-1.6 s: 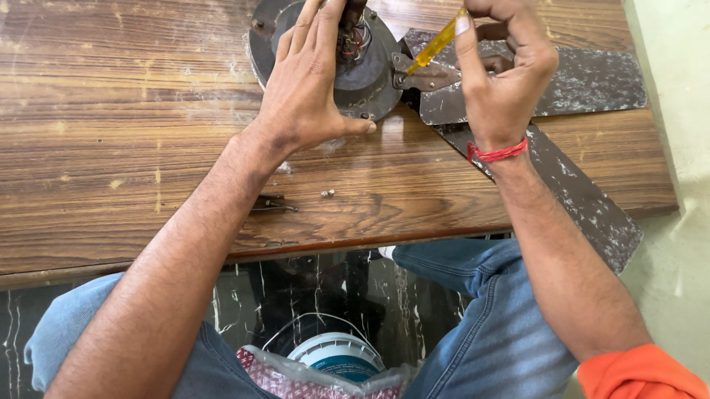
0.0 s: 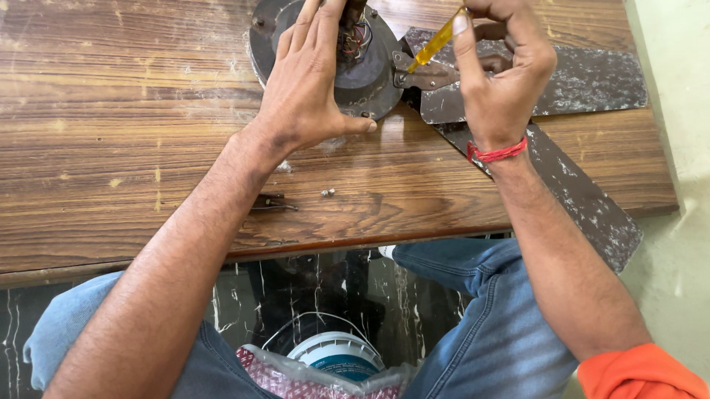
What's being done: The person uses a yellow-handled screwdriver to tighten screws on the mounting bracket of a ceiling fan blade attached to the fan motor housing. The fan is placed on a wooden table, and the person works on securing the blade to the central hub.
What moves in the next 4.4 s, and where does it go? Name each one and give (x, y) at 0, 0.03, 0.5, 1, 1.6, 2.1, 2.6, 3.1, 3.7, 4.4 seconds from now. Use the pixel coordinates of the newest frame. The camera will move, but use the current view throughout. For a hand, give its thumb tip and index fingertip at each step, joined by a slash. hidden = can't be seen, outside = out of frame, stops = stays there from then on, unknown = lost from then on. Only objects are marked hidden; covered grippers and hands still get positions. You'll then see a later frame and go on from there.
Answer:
yellow-handled screwdriver: (435, 43) (435, 43) (436, 44) (436, 42) (434, 45) (438, 47) (445, 45) (446, 54) (447, 59) (448, 65)
left hand: (369, 127)/outside (369, 126)/outside (370, 127)/outside (369, 127)/outside (367, 128)/outside (369, 133)/outside (371, 136)/outside (369, 141)/outside (372, 140)/outside (372, 146)/(341, 1)
right hand: (462, 21)/(466, 14) (464, 22)/(467, 11) (462, 16)/(467, 11) (459, 15)/(467, 11) (462, 20)/(467, 11) (460, 25)/(470, 11) (465, 31)/(469, 12) (467, 39)/(472, 21) (468, 42)/(473, 23) (462, 40)/(463, 23)

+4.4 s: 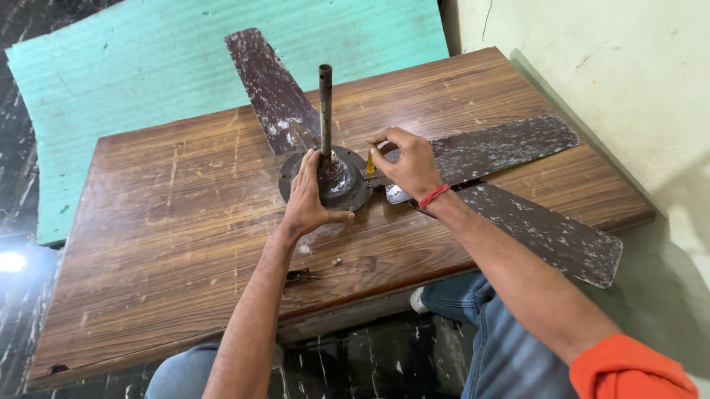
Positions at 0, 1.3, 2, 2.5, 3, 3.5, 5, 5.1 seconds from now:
yellow-handled screwdriver: (371, 163) (361, 157) stops

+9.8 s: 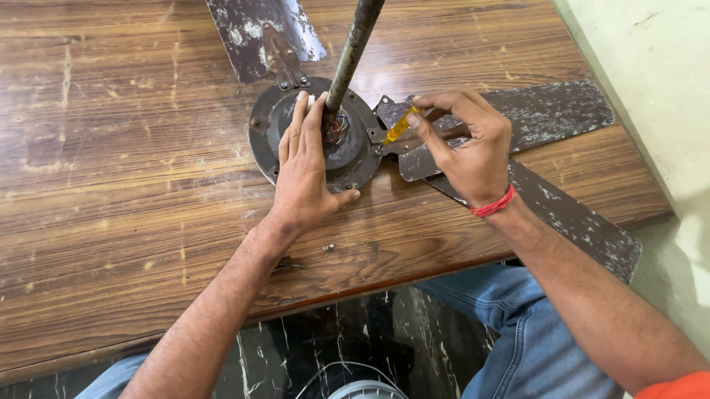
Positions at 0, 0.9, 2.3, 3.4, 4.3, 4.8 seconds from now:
yellow-handled screwdriver: (401, 126) (400, 125) (399, 126) (415, 147) (407, 144) (390, 183)
small metal screw: (378, 149) (378, 149) (378, 149) (378, 149) (378, 144) (370, 203)
right hand: (413, 117)/(416, 105) (413, 118)/(416, 105) (412, 117)/(415, 105) (390, 157)/(387, 144) (384, 152)/(384, 142) (378, 206)/(371, 199)

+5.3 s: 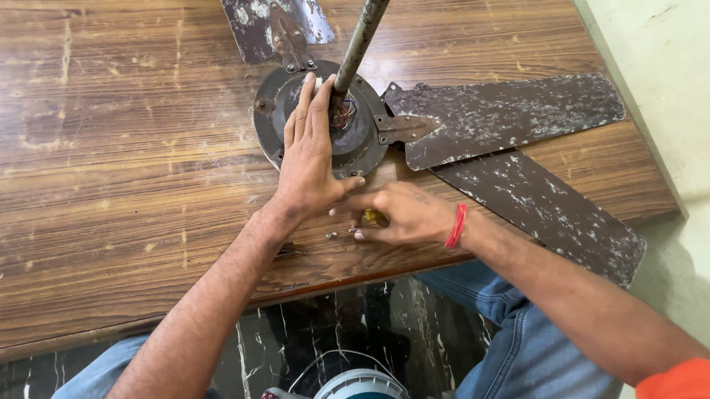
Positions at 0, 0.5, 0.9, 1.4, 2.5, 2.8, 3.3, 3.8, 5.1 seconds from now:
yellow-handled screwdriver: (372, 215) (366, 218) (362, 219) (360, 218) (456, 139) (423, 164) (400, 187) (394, 207) (426, 101)
ceiling fan motor with downrod: (328, 119) (328, 119) (328, 119) (328, 119) (329, 121) (327, 130) (320, 127) (318, 128) (330, 119)
brown paint-speckled fan blade: (509, 115) (509, 115) (509, 115) (509, 115) (542, 116) (545, 123) (556, 127) stops
small metal screw: (353, 229) (342, 230) (341, 229) (339, 229) (339, 235) stops
left hand: (362, 180)/(326, 77) (361, 180)/(325, 76) (360, 178)/(324, 76) (360, 179)/(324, 75) (356, 187)/(326, 77) (357, 169)/(329, 78) (336, 134)/(316, 79) (328, 113)/(317, 88) (373, 194)/(329, 82)
right hand: (360, 239)/(347, 225) (355, 236)/(346, 225) (352, 235)/(343, 224) (352, 231)/(345, 221) (441, 156)/(443, 140) (404, 173)/(405, 145) (383, 196)/(383, 137) (371, 227)/(372, 179) (425, 93)/(431, 76)

